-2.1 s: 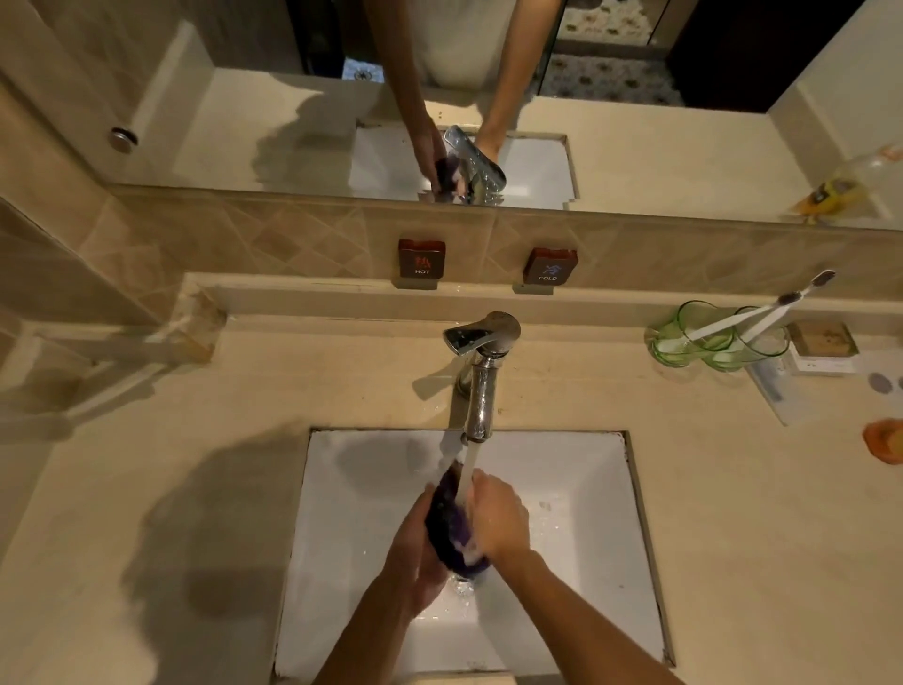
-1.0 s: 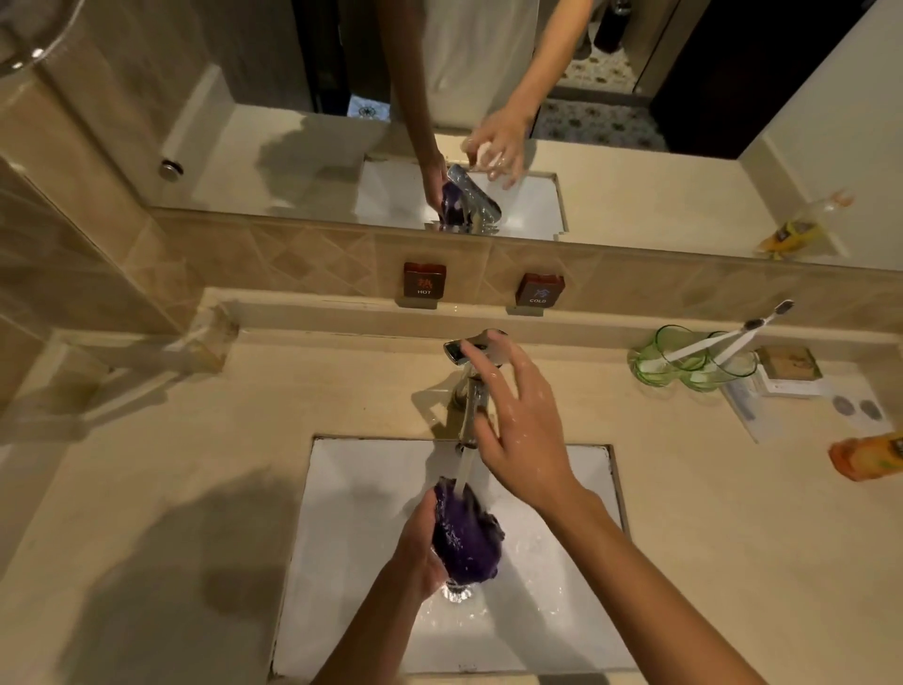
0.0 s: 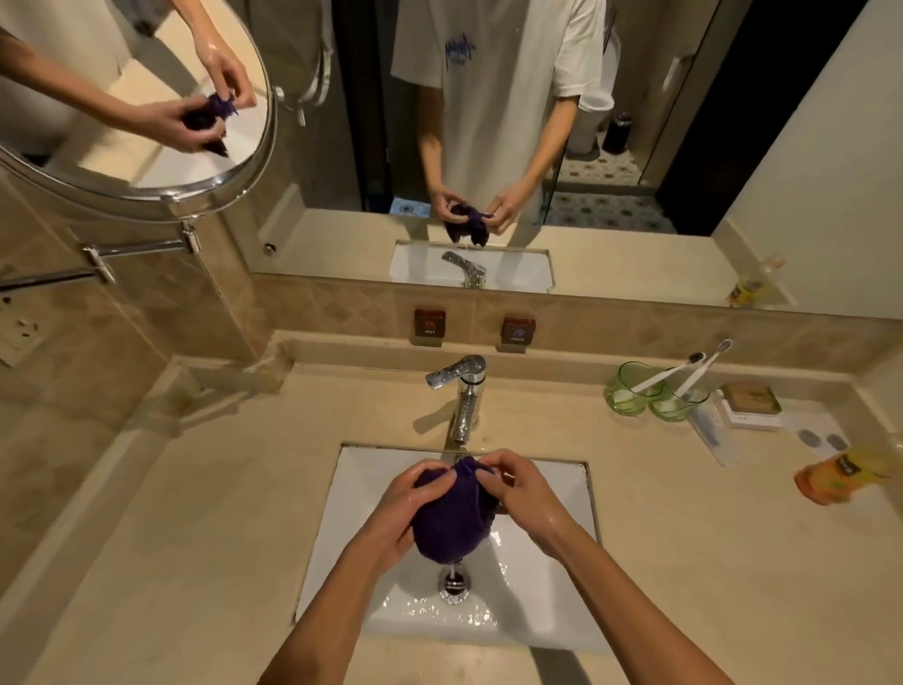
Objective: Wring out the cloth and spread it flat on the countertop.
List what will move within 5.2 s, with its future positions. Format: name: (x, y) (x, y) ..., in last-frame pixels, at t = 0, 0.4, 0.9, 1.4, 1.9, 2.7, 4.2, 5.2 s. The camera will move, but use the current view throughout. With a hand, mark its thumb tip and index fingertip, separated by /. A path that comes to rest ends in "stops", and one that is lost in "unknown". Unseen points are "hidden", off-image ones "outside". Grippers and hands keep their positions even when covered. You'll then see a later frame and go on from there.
purple cloth: (454, 514) (459, 486) (473, 492) (471, 471) (472, 455) (450, 447) (490, 465) (503, 456)
left hand: (462, 470)/(461, 477) (428, 467)/(441, 461) (455, 482)/(444, 473) (491, 399)/(486, 397) (493, 355)/(505, 356) (457, 294)/(462, 313) (417, 321)/(338, 342) (471, 107)/(557, 213)
right hand: (477, 473)/(472, 474) (502, 462)/(506, 461) (487, 416)/(484, 419) (501, 394)/(500, 393) (500, 365)/(504, 370) (500, 495)/(503, 485) (571, 335)/(581, 338) (475, 242)/(509, 192)

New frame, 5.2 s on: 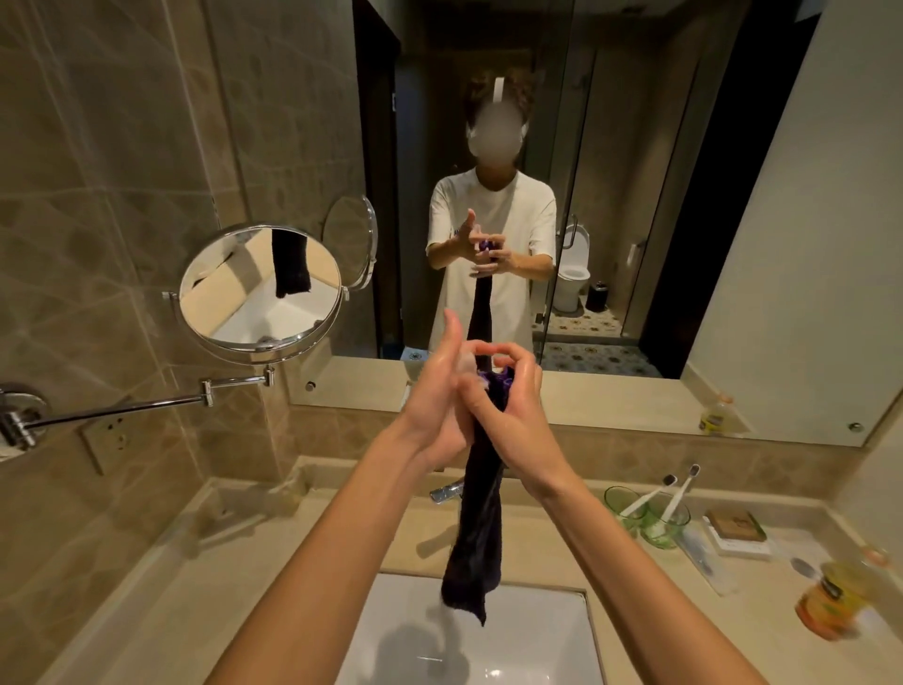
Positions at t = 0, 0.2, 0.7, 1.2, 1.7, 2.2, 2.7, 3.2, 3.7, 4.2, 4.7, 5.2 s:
purple cloth: (480, 508) (492, 504) (478, 477) (501, 471) (506, 539) (486, 479) (481, 490) (480, 508) (433, 540) (455, 534) (450, 593) (467, 616)
left hand: (455, 312)/(507, 359) (446, 320)/(464, 337) (513, 501)/(511, 477) (460, 589)/(474, 551) (478, 520)/(477, 555) (491, 443)/(500, 462) (441, 411)/(448, 433) (490, 581)/(489, 545) (421, 501)/(471, 516) (475, 558)/(497, 542) (464, 615)/(466, 596) (475, 641)/(460, 591)
right hand: (459, 373)/(480, 348) (469, 394)/(461, 364) (468, 346)/(505, 353) (529, 338)/(560, 349) (509, 459)/(512, 461) (468, 455)/(469, 429) (443, 450)/(463, 438) (481, 433)/(484, 443) (421, 543)/(414, 518) (492, 612)/(455, 496) (477, 597)/(470, 567) (489, 630)/(487, 622)

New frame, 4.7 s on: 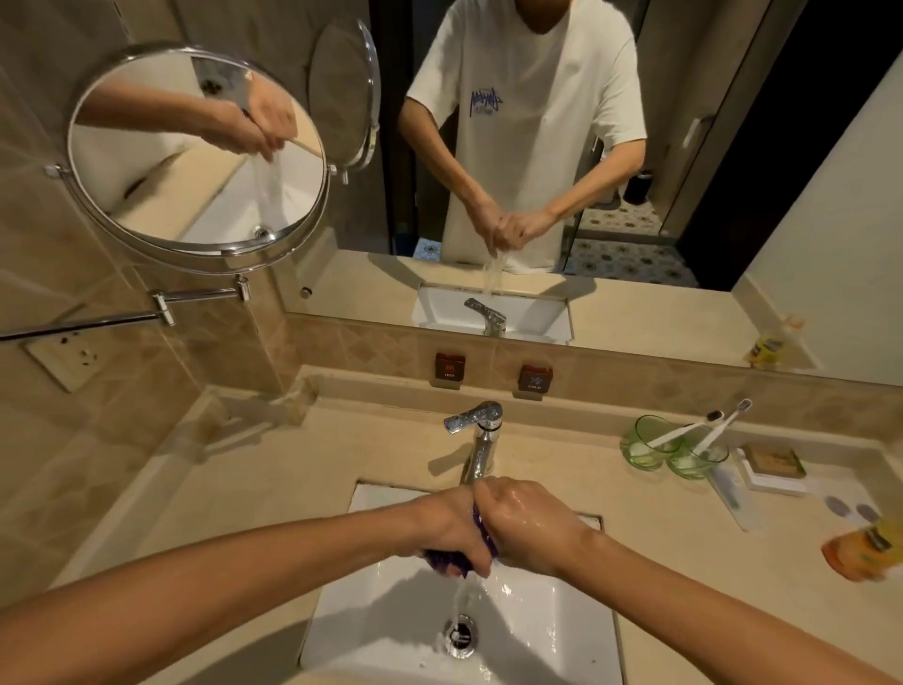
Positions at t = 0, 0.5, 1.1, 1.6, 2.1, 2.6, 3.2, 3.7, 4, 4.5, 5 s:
purple cloth: (466, 544) (481, 559) (492, 562) (470, 548) (488, 520) (533, 502) (496, 507) (515, 515) (518, 518) (544, 508) (571, 536)
left hand: (481, 571)/(483, 554) (490, 583)/(475, 527) (514, 602)/(511, 570) (484, 546)/(483, 539) (523, 575)/(524, 525) (530, 574)/(524, 526) (493, 527)/(499, 488) (492, 484)/(505, 469) (496, 496)/(506, 473) (512, 479)/(527, 501) (510, 440)/(527, 493)
right hand: (495, 547)/(489, 514) (506, 578)/(504, 573) (490, 499)/(464, 479) (500, 499)/(489, 483) (517, 514)/(474, 461) (520, 430)/(494, 402) (515, 531)/(505, 513) (513, 559)/(506, 535) (529, 561)/(528, 537) (538, 533)/(536, 469) (633, 502)/(632, 518)

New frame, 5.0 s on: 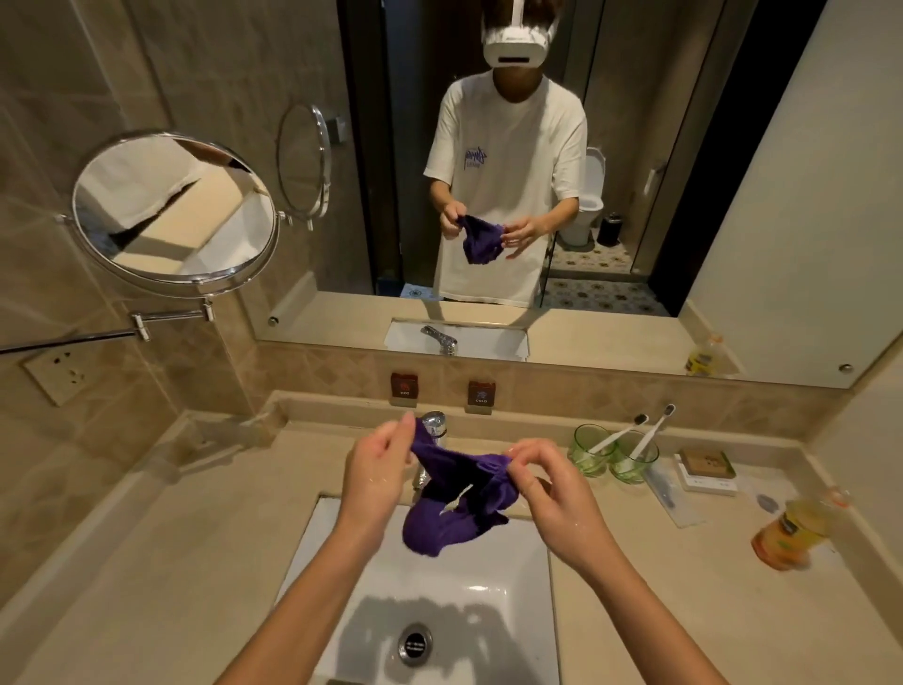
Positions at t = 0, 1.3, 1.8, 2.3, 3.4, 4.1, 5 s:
purple cloth: (459, 491) (490, 451) (608, 476) (826, 513) (710, 603) outside outside
left hand: (408, 415)/(423, 457) (418, 279)/(436, 266) (496, 311)/(517, 299) (595, 437)/(602, 413) (585, 673)/(604, 673) (589, 671)/outside (581, 542)/(582, 542)
right hand: (513, 464)/(509, 476) (560, 498)/(563, 477) (815, 434)/(790, 436) outside outside outside (742, 581)/(734, 572)

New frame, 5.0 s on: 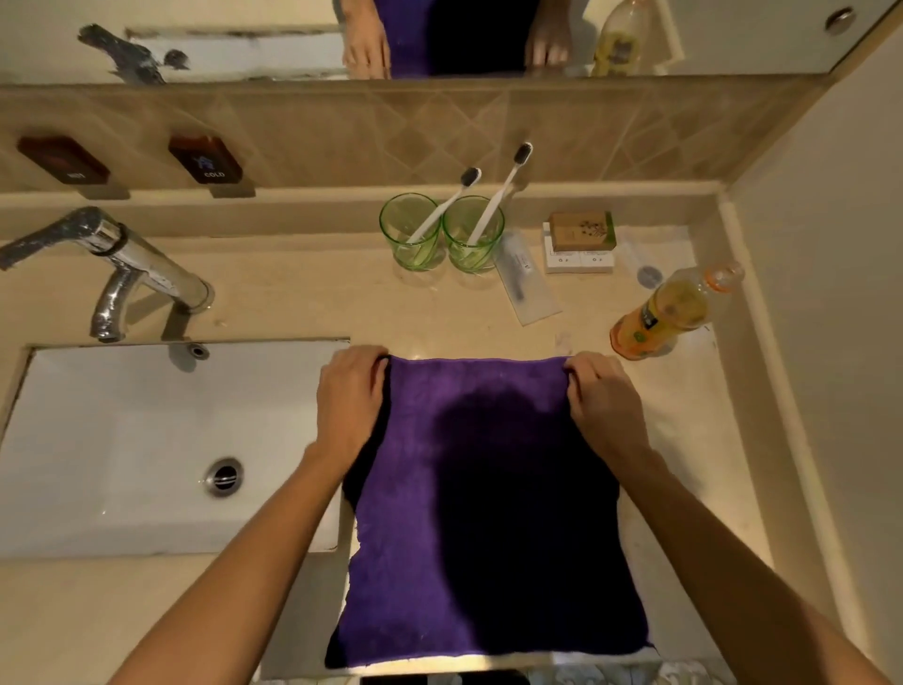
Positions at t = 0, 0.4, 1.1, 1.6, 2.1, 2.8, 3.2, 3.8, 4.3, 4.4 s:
purple cloth: (484, 508) (484, 509) (482, 508) (480, 513) (472, 514) (445, 528) (447, 522) (509, 505) (516, 510) (511, 503)
left hand: (378, 366)/(385, 363) (378, 366)/(366, 369) (352, 459)/(345, 451) (358, 608)/(367, 607) (338, 578)/(322, 611) (351, 591)/(327, 619) (332, 587)/(308, 604) (573, 599)/(572, 594) (500, 500)/(495, 468) (495, 497)/(490, 461)
right hand: (579, 382)/(576, 370) (587, 370)/(575, 364) (636, 436)/(625, 432) (622, 577)/(607, 574) (538, 499)/(522, 511) (356, 461)/(354, 450) (379, 417)/(357, 422) (600, 469)/(579, 468) (526, 490)/(517, 446) (519, 498)/(522, 448)

